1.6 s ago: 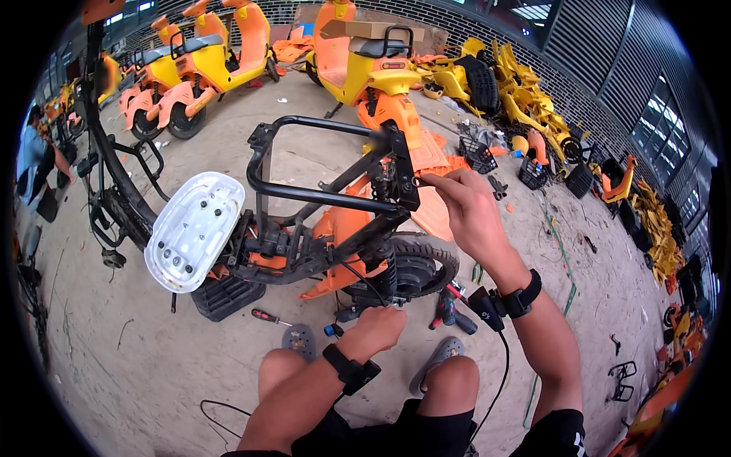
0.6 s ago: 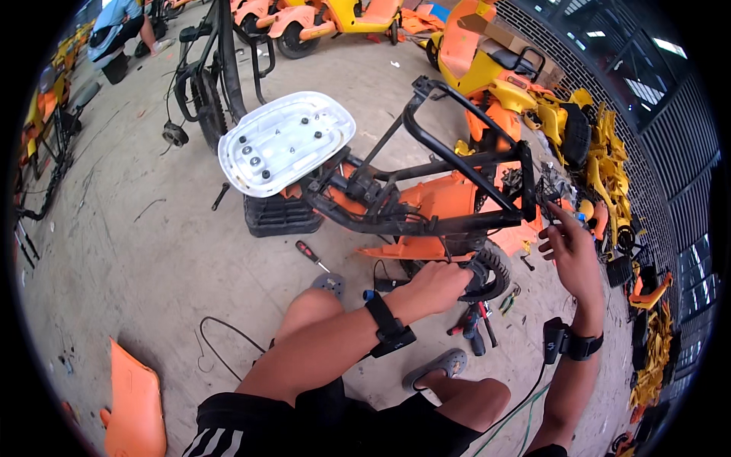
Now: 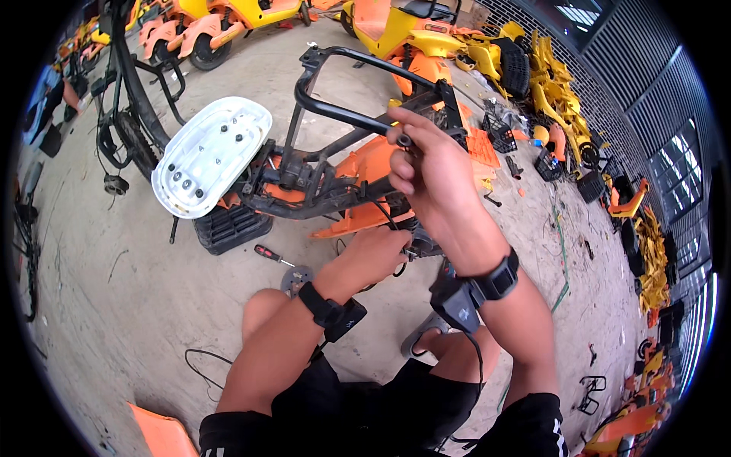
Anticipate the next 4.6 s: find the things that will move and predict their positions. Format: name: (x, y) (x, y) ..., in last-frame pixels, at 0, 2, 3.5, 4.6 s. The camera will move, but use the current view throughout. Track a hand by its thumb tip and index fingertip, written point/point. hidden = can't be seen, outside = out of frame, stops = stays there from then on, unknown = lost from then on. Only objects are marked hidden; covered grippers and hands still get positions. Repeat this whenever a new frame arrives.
black cable with blue connector: (401, 260) (398, 263) (404, 262) (431, 234)
left hand: (405, 260)/(403, 249) (389, 272)/(394, 256) (447, 223)/(439, 216) (464, 254)/(464, 259)

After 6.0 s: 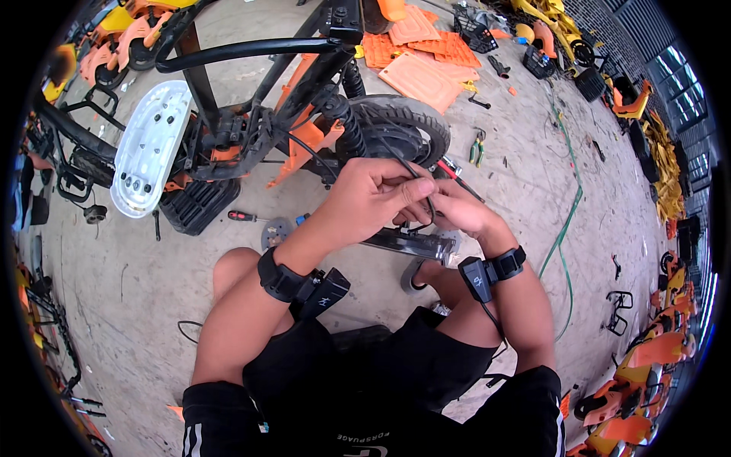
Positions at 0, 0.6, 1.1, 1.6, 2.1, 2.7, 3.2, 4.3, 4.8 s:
oblong scooter tail light: (411, 243) (422, 213) (401, 174) (347, 151) (292, 189) (257, 219) (239, 237) (393, 232) (429, 222)
L-shaped socket wrench: hidden hidden hidden (525, 320) (419, 365) (446, 352) (428, 348) hidden hidden
black cable with blue connector: (413, 175) (360, 123) (332, 176) stops
left hand: (426, 183)/(432, 191) (373, 128)/(383, 125) (389, 210)/(388, 148) (348, 163)/(359, 133) (305, 170)/(305, 178) (261, 211)/(272, 207) (232, 218)/(257, 219) (352, 229)/(370, 235) (385, 224)/(398, 225)
right hand: (414, 189)/(398, 196) (431, 189)/(407, 177) (419, 180)/(411, 170) (522, 330)/(518, 329) (419, 372)/(418, 369) (445, 359)/(445, 356) (418, 358)/(427, 351) (430, 338)/(430, 336) (456, 328)/(457, 324)

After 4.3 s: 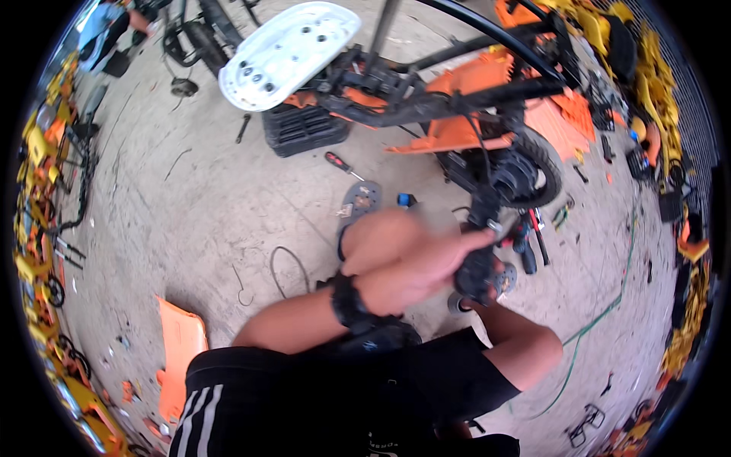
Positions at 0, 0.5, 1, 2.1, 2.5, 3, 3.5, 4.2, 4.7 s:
oblong scooter tail light: (480, 251) (514, 259) (482, 275) (485, 266) (495, 264) (515, 277) (486, 250) (484, 252) (485, 271)
red and black screwdriver: (342, 165) (342, 165) (342, 165) (335, 176) (300, 184) (416, 195) (429, 213) (443, 233) (466, 242)
left hand: (491, 233)/(495, 246) (514, 244)/(516, 249) (497, 270)/(498, 256) (323, 176)/(331, 165) (290, 187)/(290, 177) (409, 228)/(434, 221) (496, 230)/(497, 240) (482, 279)/(479, 249) (475, 300)/(479, 259)
right hand: (442, 359)/(442, 357) (471, 362)/(471, 359) (548, 324)/(533, 305) (484, 273)/(468, 275) (487, 278)/(475, 279) (503, 305)/(483, 284) (477, 261)/(478, 276) (574, 309)/(576, 296) (574, 350)/(587, 327)

